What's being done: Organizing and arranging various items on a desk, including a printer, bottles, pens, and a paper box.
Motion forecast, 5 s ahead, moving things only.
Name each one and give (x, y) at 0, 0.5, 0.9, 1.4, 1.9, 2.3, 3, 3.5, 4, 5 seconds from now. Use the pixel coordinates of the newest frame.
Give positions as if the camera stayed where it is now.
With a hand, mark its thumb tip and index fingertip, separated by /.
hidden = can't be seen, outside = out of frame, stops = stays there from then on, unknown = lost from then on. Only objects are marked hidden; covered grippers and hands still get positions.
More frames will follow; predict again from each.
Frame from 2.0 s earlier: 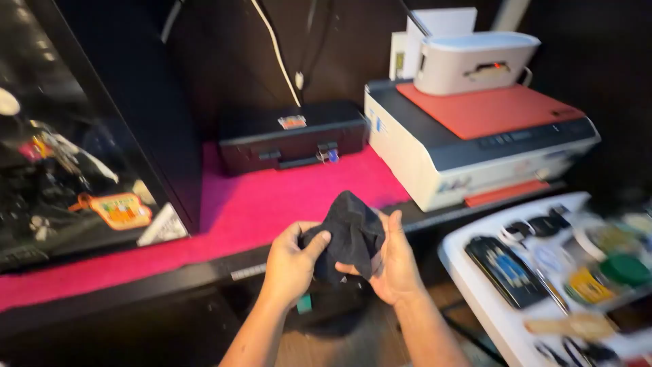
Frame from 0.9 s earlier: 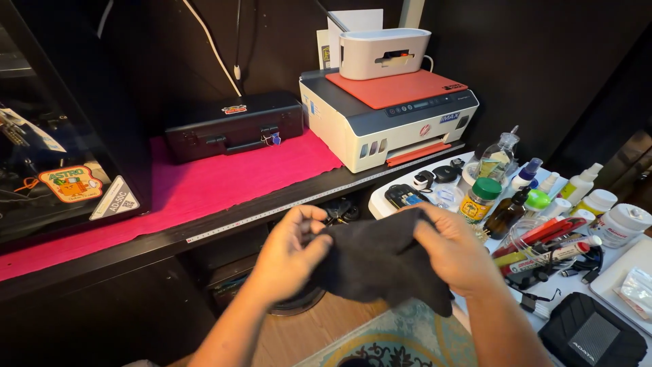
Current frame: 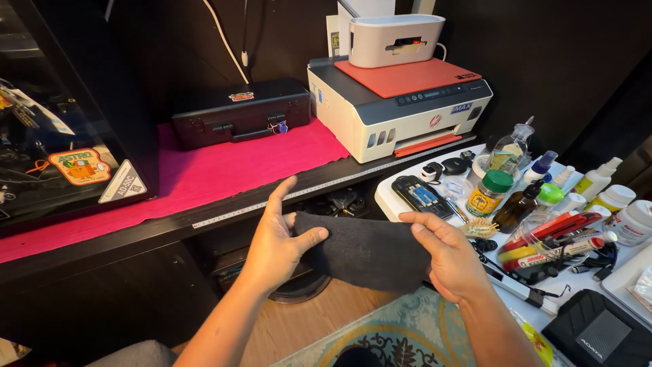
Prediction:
black cleaning cloth: (364, 251) (339, 242) (352, 252) (291, 223) (192, 241) (87, 249) (83, 240) stops
left hand: (323, 232)/(303, 190) (295, 234)/(293, 234) (337, 231)/(354, 235) (276, 202)/(297, 196) (203, 233)/(190, 219) (94, 246)/(92, 236) (97, 259)/(83, 237) (196, 244)/(180, 220) (201, 222)/(199, 212) outside
right hand: (417, 229)/(404, 217) (390, 223)/(380, 218) (354, 192)/(356, 195) (314, 264)/(296, 245) (226, 230)/(218, 218) (131, 244)/(132, 229) (132, 241)/(138, 216) (218, 231)/(223, 205) (288, 202)/(285, 190) (287, 347)/(297, 328)

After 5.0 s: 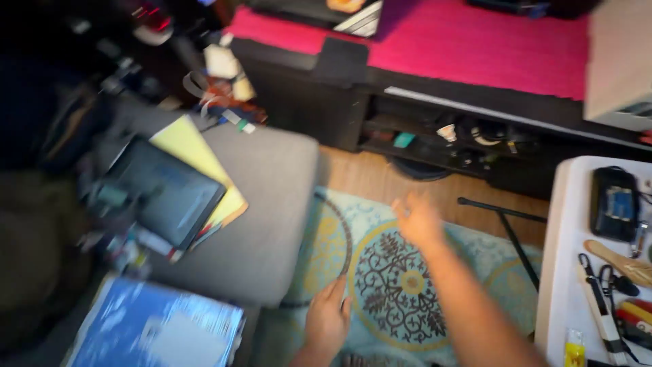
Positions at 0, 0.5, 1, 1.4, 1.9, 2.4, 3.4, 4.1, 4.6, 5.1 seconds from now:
clipboard with light blue plastic-wrapped paper and white card: (158, 328) (158, 328) (172, 347) (174, 345) outside outside outside (552, 119) (501, 73) (492, 64)
left hand: (348, 302)/(342, 280) outside outside outside outside outside (427, 214)/(457, 199) (430, 107)/(418, 123) (427, 84)/(401, 91) (428, 76)/(405, 83)
right hand: (395, 203)/(408, 197) outside (264, 304)/(271, 275) (264, 305)/(271, 285) (318, 342)/(320, 325) outside outside (597, 171)/(599, 163) (533, 114)/(576, 94) (526, 102)/(563, 82)

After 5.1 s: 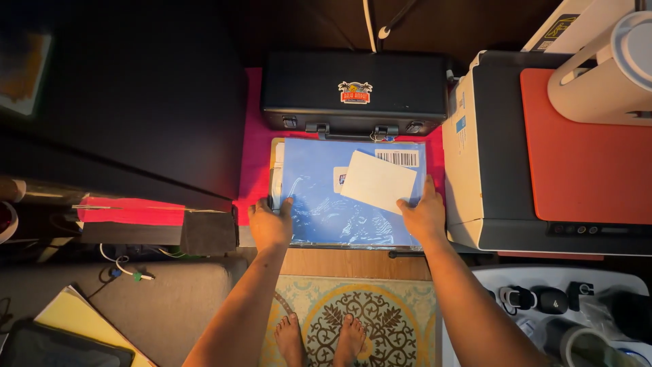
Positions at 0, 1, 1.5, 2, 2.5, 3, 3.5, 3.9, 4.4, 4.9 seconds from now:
left hand: (291, 200)/(272, 205) (291, 201)/(267, 193) (290, 203)/(269, 191) (289, 207)/(267, 189) (289, 208)/(268, 186) (290, 298)/(281, 271) outside outside outside outside
right hand: (400, 203)/(431, 175) (402, 202)/(427, 184) (404, 203)/(428, 184) (407, 202)/(428, 181) (406, 204)/(428, 182) (383, 259)/(390, 243) outside outside outside outside

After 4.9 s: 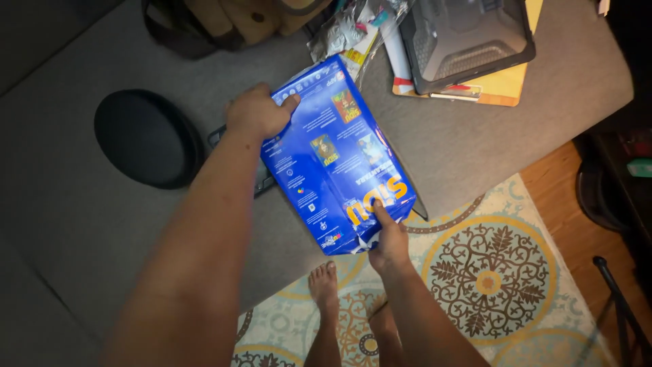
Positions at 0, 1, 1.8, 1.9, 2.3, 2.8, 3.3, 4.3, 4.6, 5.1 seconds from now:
blue SiDU paper ream: (334, 158) (410, 308) outside outside outside outside outside outside outside outside
left hand: (296, 98)/(266, 95) (352, 265)/(326, 258) outside outside outside outside outside outside outside outside
right hand: (378, 202)/(375, 198) (466, 335)/(448, 323) outside outside outside outside outside outside outside outside

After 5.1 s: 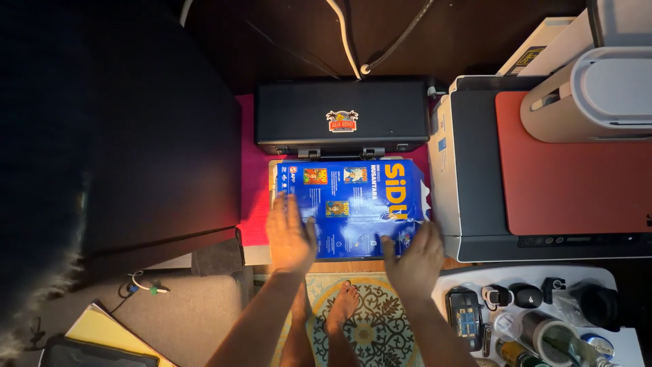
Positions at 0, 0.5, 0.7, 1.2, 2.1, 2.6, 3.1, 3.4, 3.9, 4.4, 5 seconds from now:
left hand: (308, 217)/(287, 193) (338, 212)/(328, 181) (328, 204)/(299, 176) (347, 237)/(333, 202) (326, 227)/(307, 196) (325, 227)/(309, 195) (321, 224)/(304, 194) (318, 216)/(302, 186) (311, 217)/(297, 183) (314, 215)/(296, 184) (313, 208)/(293, 177)
right hand: (384, 238)/(425, 221) (362, 211)/(373, 183) (360, 206)/(388, 177) (349, 215)/(364, 189) (350, 228)/(361, 199) (349, 231)/(359, 200) (345, 223)/(356, 195) (341, 218)/(353, 192) (338, 217)/(352, 191) (343, 208)/(358, 182) (340, 207)/(354, 181)

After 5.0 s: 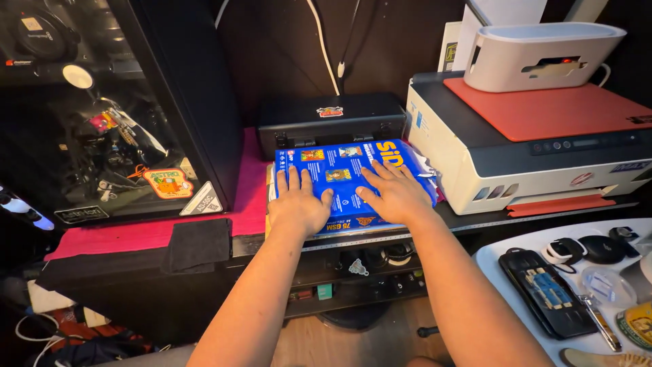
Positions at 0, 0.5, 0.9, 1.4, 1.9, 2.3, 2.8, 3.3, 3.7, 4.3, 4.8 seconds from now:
left hand: (328, 191)/(300, 170) (329, 197)/(303, 174) (330, 197)/(304, 176) (329, 203)/(303, 182) (336, 204)/(320, 186) (384, 201)/(370, 195) (380, 199)/(366, 193) (381, 202)/(368, 193) (380, 202)/(368, 192) (392, 209)/(366, 193) (424, 225)/(398, 194)
right hand: (358, 192)/(364, 170) (368, 202)/(373, 186) (377, 242)/(381, 207) (386, 258)/(383, 219) (395, 257)/(393, 217) (403, 254)/(397, 211) (393, 259)/(389, 209) (390, 261)/(390, 210) (388, 261)/(389, 210) (488, 243)/(488, 195) outside

